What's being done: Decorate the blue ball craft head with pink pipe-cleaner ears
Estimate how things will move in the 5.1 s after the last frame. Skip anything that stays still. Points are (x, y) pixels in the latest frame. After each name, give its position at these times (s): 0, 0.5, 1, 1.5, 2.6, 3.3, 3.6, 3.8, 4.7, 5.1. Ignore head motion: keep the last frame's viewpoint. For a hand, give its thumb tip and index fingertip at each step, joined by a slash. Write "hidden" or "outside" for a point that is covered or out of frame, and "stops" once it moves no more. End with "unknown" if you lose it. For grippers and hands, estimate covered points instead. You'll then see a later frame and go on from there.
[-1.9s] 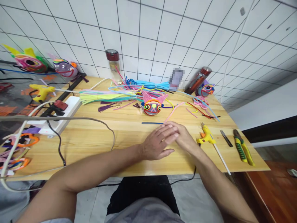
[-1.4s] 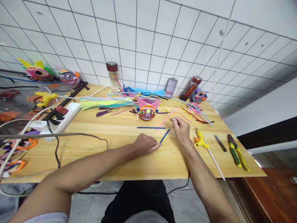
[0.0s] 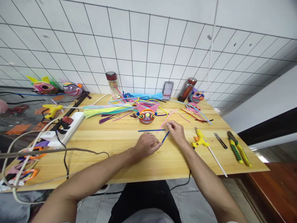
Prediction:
left hand: (162, 143)/(156, 146) (145, 132)/(144, 132) (143, 126)/(141, 123) (149, 116)/(143, 111) (151, 120)/(144, 115) (152, 120)/(144, 115) (152, 120)/(144, 116) (151, 120)/(144, 115) (149, 118)/(142, 111) (148, 118)/(142, 110)
right hand: (167, 124)/(167, 127) (167, 125)/(166, 128) (166, 123)/(166, 126) (152, 106)/(151, 108) (152, 109)/(150, 111) (153, 109)/(150, 112) (154, 109)/(150, 112) (153, 110)/(150, 112) (171, 121)/(171, 124) (165, 123)/(167, 123)

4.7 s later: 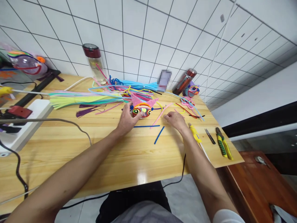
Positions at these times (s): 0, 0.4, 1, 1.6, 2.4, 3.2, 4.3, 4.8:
long pink pipe cleaner: (160, 115) (160, 116) (184, 96) (183, 87) (174, 56) (167, 65) stops
dark blue pipe cleaner piece: (147, 126) (147, 126) (152, 115) (147, 118) stops
left hand: (142, 112)/(135, 103) (141, 112)/(134, 102) (140, 111)/(136, 104) (149, 115)/(149, 118) unknown
right hand: (166, 116)/(166, 119) (159, 117)/(161, 118) (171, 101)/(174, 100) (152, 110)/(153, 108) (147, 98)/(147, 100) stops

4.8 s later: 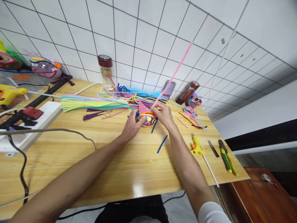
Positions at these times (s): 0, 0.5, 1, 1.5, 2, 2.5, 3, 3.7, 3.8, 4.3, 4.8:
blue ball craft head with pink ears: (147, 117) (146, 117) (151, 116) (154, 116) (149, 108) (148, 107) (151, 117) (150, 121) (149, 121) (150, 124) (150, 126)
long pink pipe cleaner: (173, 77) (174, 76) (197, 70) (217, 64) (227, 95) (226, 87) (226, 83) (182, 98) (177, 106) (172, 118) (172, 118)
yellow hot glue gun: hidden hidden hidden hidden hidden hidden hidden (205, 154) (205, 154) (200, 147) (197, 144)
left hand: (144, 116)/(142, 110) (150, 124)/(142, 109) (153, 120)/(146, 108) (157, 120)/(152, 109) (147, 103)/(147, 104) (149, 105)/(144, 103) (154, 125)/(145, 112) (153, 127)/(144, 115) (152, 127)/(143, 115) (153, 131)/(143, 117) (155, 134)/(145, 120)
right hand: (152, 107)/(152, 110) (152, 107)/(153, 111) (157, 104)/(157, 108) (163, 103)/(162, 106) (179, 92)/(177, 97) (174, 94)/(172, 99) (171, 95)/(170, 100) (168, 115)/(169, 119) (169, 120)/(170, 125) (191, 148)/(190, 154) (191, 145)/(193, 152)

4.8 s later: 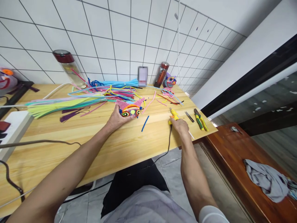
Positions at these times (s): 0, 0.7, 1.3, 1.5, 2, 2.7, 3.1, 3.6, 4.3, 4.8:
blue ball craft head with pink ears: (130, 111) (128, 112) (126, 114) stops
yellow hot glue gun: (174, 116) (162, 104) (144, 105) (146, 105) (145, 109) stops
left hand: (135, 116)/(125, 107) (132, 119)/(122, 105) (131, 124)/(120, 107) (131, 124)/(120, 107) (130, 124)/(120, 105) stops
right hand: (171, 119)/(175, 124) (164, 115)/(161, 113) (147, 113)/(147, 117) (149, 113)/(147, 115) (147, 117)/(144, 117) stops

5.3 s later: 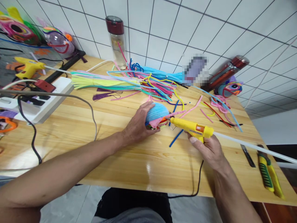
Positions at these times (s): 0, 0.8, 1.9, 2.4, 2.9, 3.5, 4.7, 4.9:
long pink pipe cleaner: (194, 108) (194, 108) (195, 109) (233, 119) (240, 82) (293, 63) (212, 34) (207, 32)
yellow hot glue gun: (193, 128) (230, 135) (209, 139) stops
left hand: (158, 129)/(156, 105) (158, 127)/(151, 101) stops
right hand: (188, 138)/(183, 133) (218, 133)/(212, 141) (189, 117)/(189, 122) (214, 129)/(212, 122) (189, 118)/(189, 117) (169, 103)/(170, 105) (162, 100)/(167, 107) (162, 101)/(167, 107)

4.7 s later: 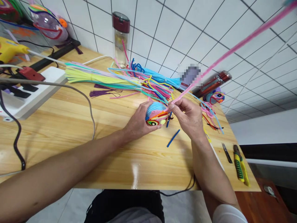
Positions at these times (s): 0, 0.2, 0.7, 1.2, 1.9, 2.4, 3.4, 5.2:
long pink pipe cleaner: (225, 56) (220, 53) (217, 53) (217, 52) (212, 52) (225, 60) (101, 82) (128, 148)
right hand: (168, 103)/(170, 110) (167, 104)/(170, 110) (167, 103)/(169, 110) (167, 104)/(169, 111) (167, 106)/(168, 109) (168, 104)/(169, 109) (163, 106)/(159, 102) (142, 136)/(133, 134)

